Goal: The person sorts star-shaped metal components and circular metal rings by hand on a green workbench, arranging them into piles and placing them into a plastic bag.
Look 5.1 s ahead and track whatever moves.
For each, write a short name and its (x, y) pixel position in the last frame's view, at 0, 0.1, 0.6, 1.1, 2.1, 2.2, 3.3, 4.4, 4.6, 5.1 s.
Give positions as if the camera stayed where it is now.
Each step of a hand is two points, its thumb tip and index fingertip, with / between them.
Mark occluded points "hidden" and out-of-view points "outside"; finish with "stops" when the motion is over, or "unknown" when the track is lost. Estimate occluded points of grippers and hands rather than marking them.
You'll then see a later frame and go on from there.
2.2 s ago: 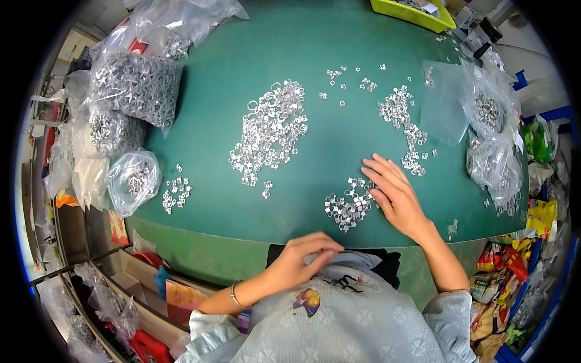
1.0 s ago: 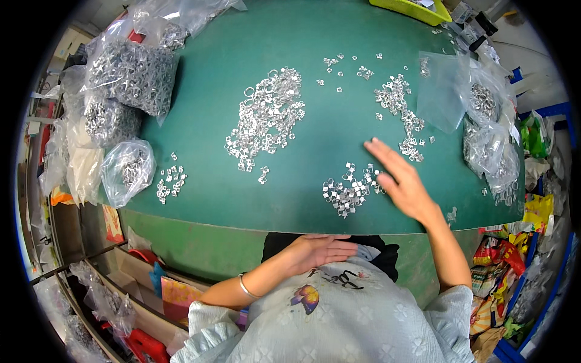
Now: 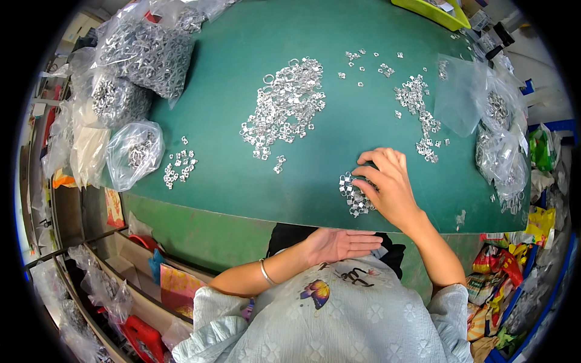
small bunch of silver metal pieces: (355, 195) (355, 195) (366, 194) (353, 202) (330, 231) (329, 232) (436, 81) hidden hidden hidden
small clear plastic bag: (457, 94) (457, 94) (457, 94) (457, 94) (457, 94) (457, 94) (459, 79) (459, 75) (456, 65) (470, 81)
left hand: (351, 218)/(375, 233) (352, 218)/(375, 232) (352, 217)/(375, 232) (347, 207)/(378, 221) (333, 216)/(352, 222) (335, 217)/(352, 224) (439, 67)/(445, 66) (465, 48)/(454, 55) (447, 36)/(449, 44) (470, 69)/(476, 75)
right hand: (360, 183)/(357, 172) (359, 185)/(358, 176) (388, 161)/(385, 144) (365, 226)/(359, 196) (349, 259)/(340, 246) (354, 255)/(346, 244) (475, 95)/(477, 101) (465, 94)/(469, 97) (478, 82)/(472, 81) (487, 70)/(487, 73)

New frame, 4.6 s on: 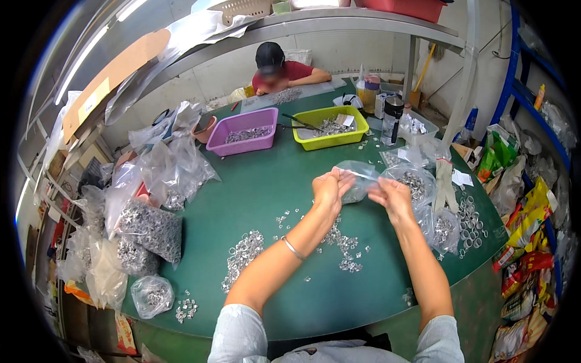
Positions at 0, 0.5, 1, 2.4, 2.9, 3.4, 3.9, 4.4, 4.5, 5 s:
small clear plastic bag: (358, 180) (367, 188) (360, 185) (358, 176) stops
loose pile of small silver metal pieces: (339, 240) (339, 240) (339, 240) (327, 242) (326, 251) (326, 257) (328, 255) (346, 250) stops
left hand: (336, 166)/(343, 168) (355, 185)/(364, 184) (348, 163)/(343, 170) (294, 227)/(292, 211) (299, 225)/(301, 209) (285, 251)/(284, 235) (315, 299)/(321, 280) (308, 274)/(316, 257) (317, 271)/(324, 256) (328, 278)/(328, 272)
right hand: (379, 180)/(376, 182) (378, 167)/(376, 171) (375, 168)/(388, 180) (328, 218)/(329, 200) (318, 218)/(315, 205) (326, 291)/(315, 273) (340, 270)/(334, 253) (356, 287)/(350, 270) (350, 290)/(344, 273) (349, 280)/(343, 268)

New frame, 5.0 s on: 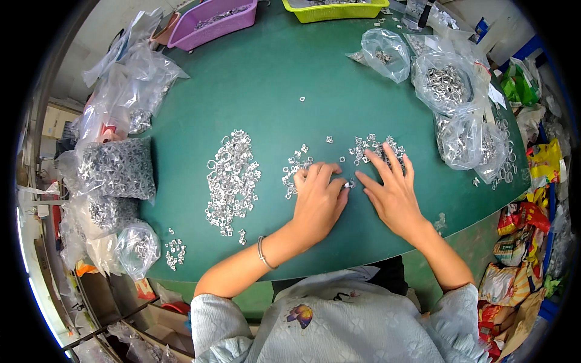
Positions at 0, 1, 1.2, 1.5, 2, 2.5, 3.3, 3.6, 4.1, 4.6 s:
loose pile of small silver metal pieces: (372, 150) (389, 152) (389, 151) (392, 155) (387, 154) (376, 162) (368, 153) (365, 155) (362, 156) (365, 149)
left hand: (342, 191)/(343, 183) (353, 162)/(359, 148) (353, 160)/(358, 145) (359, 169)/(363, 159) (354, 216)/(363, 207) (342, 238)/(352, 227) (346, 143)/(356, 116) (333, 184)/(351, 164) (319, 160)/(322, 132) (282, 196)/(283, 168)
right hand: (369, 195)/(362, 177) (396, 175)/(396, 160) (394, 174)/(394, 156) (406, 189)/(405, 168) (386, 206)/(392, 177) (397, 196)/(399, 167) (391, 158)/(390, 136) (390, 184)/(388, 154) (382, 189)/(381, 159) (373, 200)/(363, 178)

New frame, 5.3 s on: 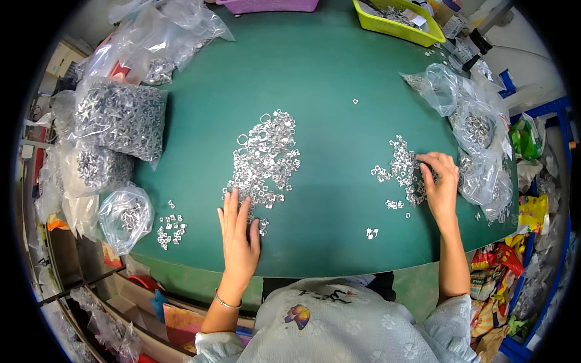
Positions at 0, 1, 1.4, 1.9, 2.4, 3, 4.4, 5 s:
left hand: (252, 221)/(249, 199) (242, 215)/(244, 201) (246, 211)/(245, 198) (242, 213)/(240, 198) (246, 216)/(245, 201) (244, 212)/(242, 198) (255, 207)/(250, 188) (272, 229)/(274, 207)
right hand: (420, 167)/(418, 157) (423, 155)/(423, 150) (432, 147)/(432, 139) (420, 176)/(422, 167) (416, 201)/(420, 192) (387, 147)/(384, 138) (302, 198)/(293, 171) (307, 209)/(294, 190)

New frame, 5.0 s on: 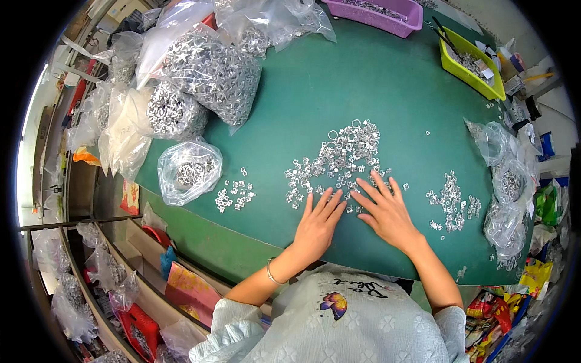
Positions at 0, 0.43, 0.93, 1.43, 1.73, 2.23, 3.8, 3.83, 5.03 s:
large pile of silver metal pieces and rings: (340, 159) (342, 157) (345, 155) (342, 157) (342, 157) (339, 154) (343, 149) (343, 149) (349, 147)
left hand: (330, 220)/(339, 201) (325, 218)/(332, 199) (324, 202)/(328, 187) (353, 204)/(356, 198) (343, 211)/(345, 205) (347, 229)/(354, 225) (312, 193)/(307, 181) (313, 193)/(308, 181) (306, 180)/(303, 172)
right hand: (366, 210)/(361, 191) (373, 203)/(369, 186) (374, 185)/(377, 183) (372, 203)/(373, 201) (376, 180)/(376, 172) (343, 177)/(342, 169) (347, 181)/(342, 167) (348, 180)/(342, 167) (345, 189)/(346, 181)

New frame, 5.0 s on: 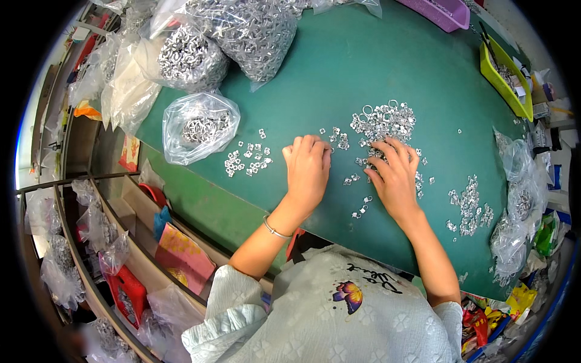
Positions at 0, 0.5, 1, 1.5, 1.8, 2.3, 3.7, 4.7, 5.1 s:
large pile of silver metal pieces and rings: (381, 127) (384, 135) (380, 127) (375, 123) (368, 122) (364, 122) stops
left hand: (330, 153)/(328, 143) (343, 187)/(346, 175) (365, 178)/(376, 162) (378, 170)/(390, 150) (358, 163)/(375, 144) (361, 177)/(376, 159) (320, 126)/(320, 105) (365, 156)/(373, 142) (400, 141)/(407, 134)
right hand: (369, 171)/(372, 162) (382, 199)/(381, 184) (389, 163)/(388, 141) (405, 162)/(407, 150) (403, 148)/(406, 140) (390, 195)/(392, 188) (462, 193)/(465, 193) (475, 231)/(479, 224) (416, 154)/(416, 144)

